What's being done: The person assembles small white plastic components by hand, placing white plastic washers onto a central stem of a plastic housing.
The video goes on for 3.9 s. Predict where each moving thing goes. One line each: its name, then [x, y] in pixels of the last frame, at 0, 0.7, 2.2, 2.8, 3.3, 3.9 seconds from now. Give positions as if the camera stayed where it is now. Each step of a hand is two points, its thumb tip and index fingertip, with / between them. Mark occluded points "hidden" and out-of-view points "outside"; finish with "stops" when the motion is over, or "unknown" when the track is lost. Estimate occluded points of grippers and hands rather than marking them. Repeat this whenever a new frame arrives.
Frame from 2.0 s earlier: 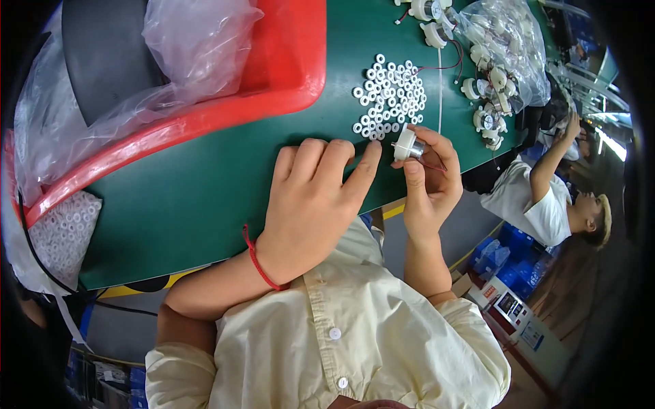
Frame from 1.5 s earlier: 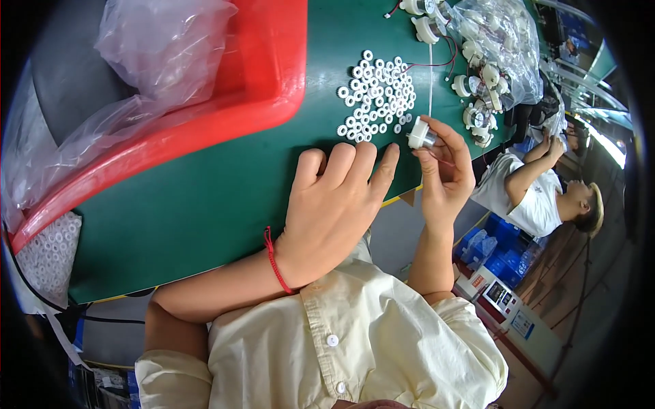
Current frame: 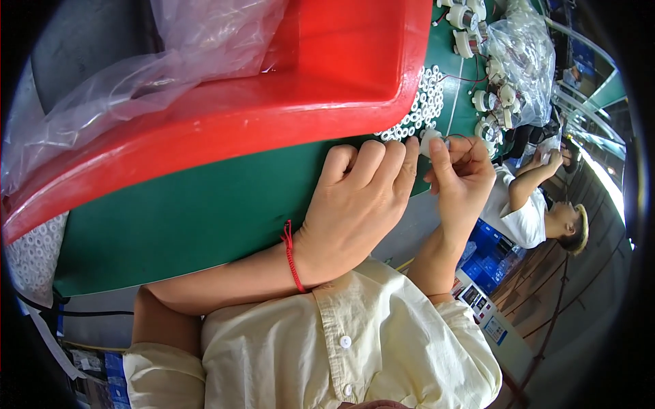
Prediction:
white geared motor with wires: [433, 142] [423, 149] [450, 177] [473, 158] [444, 131] [450, 139]
left hand: [389, 180]/[411, 141] [388, 186]/[396, 154] [409, 183]/[439, 158] [395, 186]/[409, 166] [398, 175]/[420, 139] [397, 177]/[417, 144]
right hand: [432, 140]/[441, 147] [425, 143]/[439, 154] [461, 191]/[454, 158] [470, 167]/[481, 150] [440, 143]/[452, 123] [446, 150]/[456, 132]

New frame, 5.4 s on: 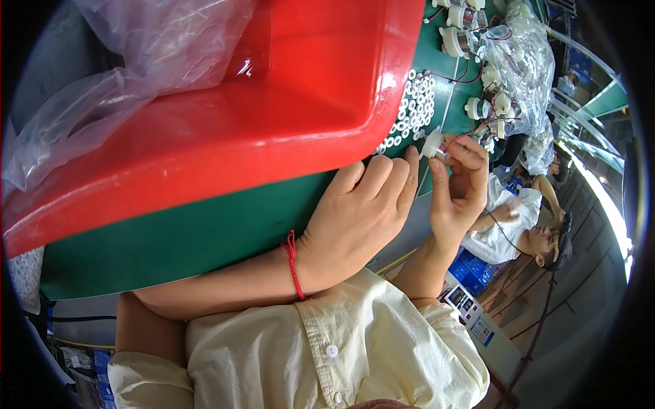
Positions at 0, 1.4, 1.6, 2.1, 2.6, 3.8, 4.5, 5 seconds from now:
white geared motor with wires: [436, 145] [465, 71] stops
white geared motor with wires: [479, 149] [479, 149] [479, 149] [464, 175] [456, 211] [438, 139] stops
left hand: [384, 188]/[405, 153] [374, 192]/[400, 156] [374, 188]/[400, 153] [387, 188]/[417, 161] [412, 222]/[431, 210] [400, 210]/[404, 197] [395, 204]/[394, 198] [393, 203]/[387, 206]
right hand: [430, 160]/[448, 145] [455, 81]/[480, 68] [483, 133]/[495, 129] [451, 173]/[468, 160] [453, 228]/[454, 186] [426, 151]/[443, 128] [430, 141]/[445, 127] [426, 143]/[444, 129]

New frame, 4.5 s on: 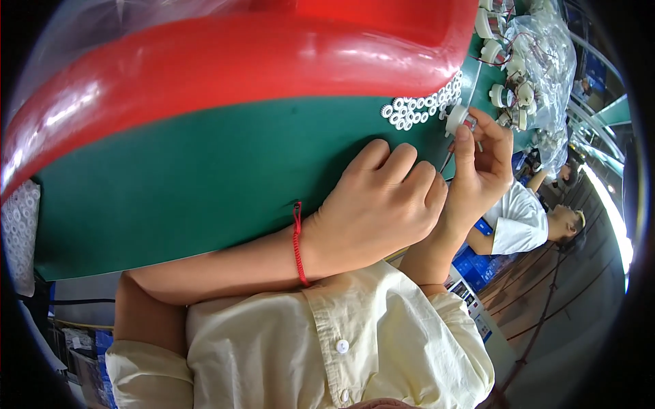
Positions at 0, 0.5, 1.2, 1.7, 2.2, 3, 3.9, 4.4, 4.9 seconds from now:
white geared motor with wires: [461, 122] [457, 122] [496, 96] [512, 53] stops
white geared motor with wires: [502, 151] [502, 151] [502, 151] [502, 151] [490, 155] [464, 189] [454, 200] [484, 142] [462, 121]
left hand: [413, 189]/[413, 182] [412, 188]/[405, 190] [417, 188]/[438, 157] [402, 176]/[416, 162] [403, 175]/[419, 165] [444, 200]/[465, 170] [440, 202]/[429, 194] [404, 185]/[409, 173] [403, 194]/[408, 184]
right hand: [453, 125]/[469, 112] [449, 127]/[468, 113] [487, 100]/[500, 94] [503, 82]/[528, 69] [481, 151]/[489, 142] [480, 200]/[458, 157] [475, 200]/[452, 168] [482, 147]/[494, 132] [454, 133]/[478, 105]

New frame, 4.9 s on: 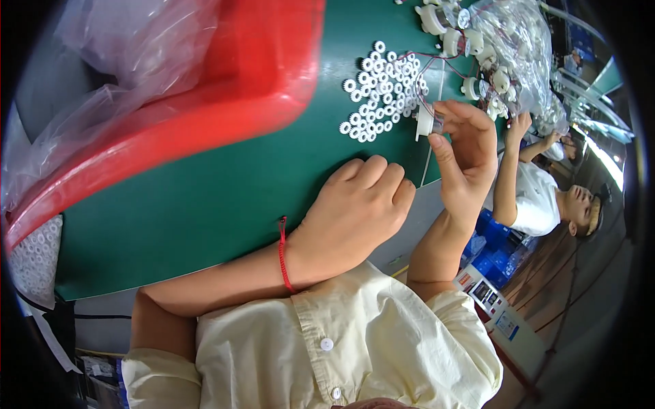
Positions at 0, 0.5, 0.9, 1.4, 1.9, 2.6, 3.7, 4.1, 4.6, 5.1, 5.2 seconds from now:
white geared motor with wires: [430, 121] [425, 120] [422, 121] [415, 119] [402, 14] outside stops
white geared motor with wires: hidden hidden hidden hidden hidden [439, 132] [426, 183] [428, 181] [437, 107] [435, 117] [438, 117]
left hand: [387, 200]/[391, 190] [392, 200]/[381, 203] [388, 203]/[382, 204] [390, 202]/[384, 201] [387, 195]/[387, 187] [390, 187]/[400, 174] [411, 202]/[447, 139] [414, 197]/[438, 138] [377, 181]/[393, 159] [385, 183]/[393, 164] [386, 184]/[392, 165]
right hand: [427, 134]/[446, 102] [429, 134]/[437, 111] [429, 132]/[433, 113] [427, 132]/[422, 111] [405, 33]/[417, 5] [428, 132]/[451, 119] [442, 195]/[432, 147] [461, 181]/[437, 149] [433, 122]/[447, 100] [432, 132]/[447, 109] [433, 132]/[448, 107]

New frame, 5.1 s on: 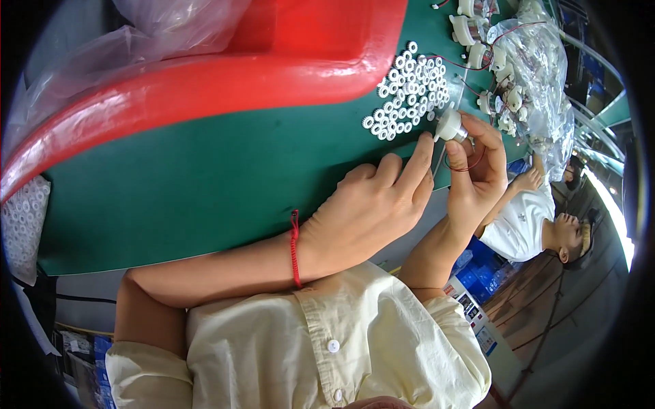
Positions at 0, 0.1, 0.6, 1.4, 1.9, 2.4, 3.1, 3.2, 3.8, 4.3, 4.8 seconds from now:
white geared motor with wires: [451, 127] [454, 128] [454, 120] [442, 114] [471, 127] [458, 1] [447, 19] stops
white geared motor with wires: [479, 135] [479, 135] [479, 135] [479, 135] [479, 135] [479, 135] [470, 133] [468, 139] [506, 182] [443, 154] [453, 154]
left hand: [395, 186]/[405, 168] [396, 187]/[404, 168] [397, 190]/[403, 173] [401, 192]/[405, 177] [390, 193]/[403, 173] [399, 183]/[406, 169] [374, 169]/[386, 159] [377, 170]/[389, 160] [372, 176]/[387, 169] [375, 176]/[387, 167] [369, 179]/[382, 169]
right hand: [447, 141]/[465, 120] [448, 141]/[466, 119] [448, 132]/[464, 111] [444, 127]/[454, 106] [473, 141]/[484, 111] [454, 16]/outside [457, 137]/[472, 129] [454, 145]/[474, 134] [499, 195]/[519, 166] [453, 163]/[443, 131] [464, 161]/[457, 137]

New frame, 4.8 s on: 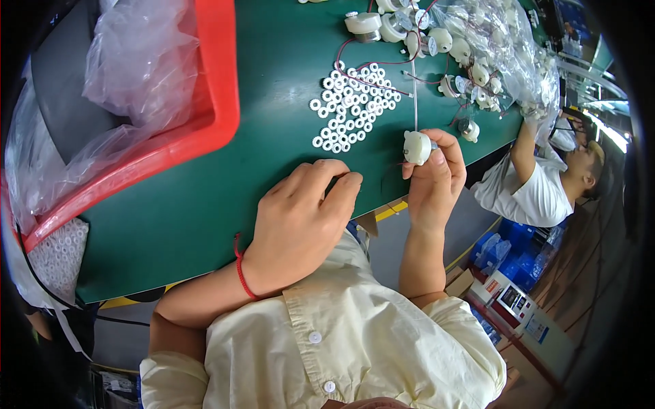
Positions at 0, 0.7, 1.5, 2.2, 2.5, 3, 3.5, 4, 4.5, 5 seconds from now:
white geared motor with wires: [363, 26] [363, 26] [363, 26] [363, 26] [363, 26] [363, 26] [375, 21] [386, 154] [383, 186] [377, 197]
white geared motor with wires: [419, 147] [419, 144] [431, 92] stops
small white plastic washer: hidden [355, 136] [346, 137] [376, 178] [374, 182] [361, 143] [368, 144] hidden hidden hidden
left hand: [344, 190]/[352, 179] [333, 175]/[339, 165] [332, 175]/[337, 164] [362, 191]/[370, 164] [357, 186]/[366, 168] [339, 172]/[351, 154] [336, 171]/[350, 156] [380, 194]/[389, 156] [372, 215]/[360, 145] [381, 220]/[378, 152]
right hand: [436, 150]/[427, 129] [421, 149]/[426, 131] [351, 151]/[360, 134] [389, 161]/[374, 174] [389, 167]/[374, 183] [373, 138]/[378, 144] [371, 36]/[382, 9] [422, 145]/[403, 125] [370, 213]/[446, 154] [367, 217]/[448, 163]

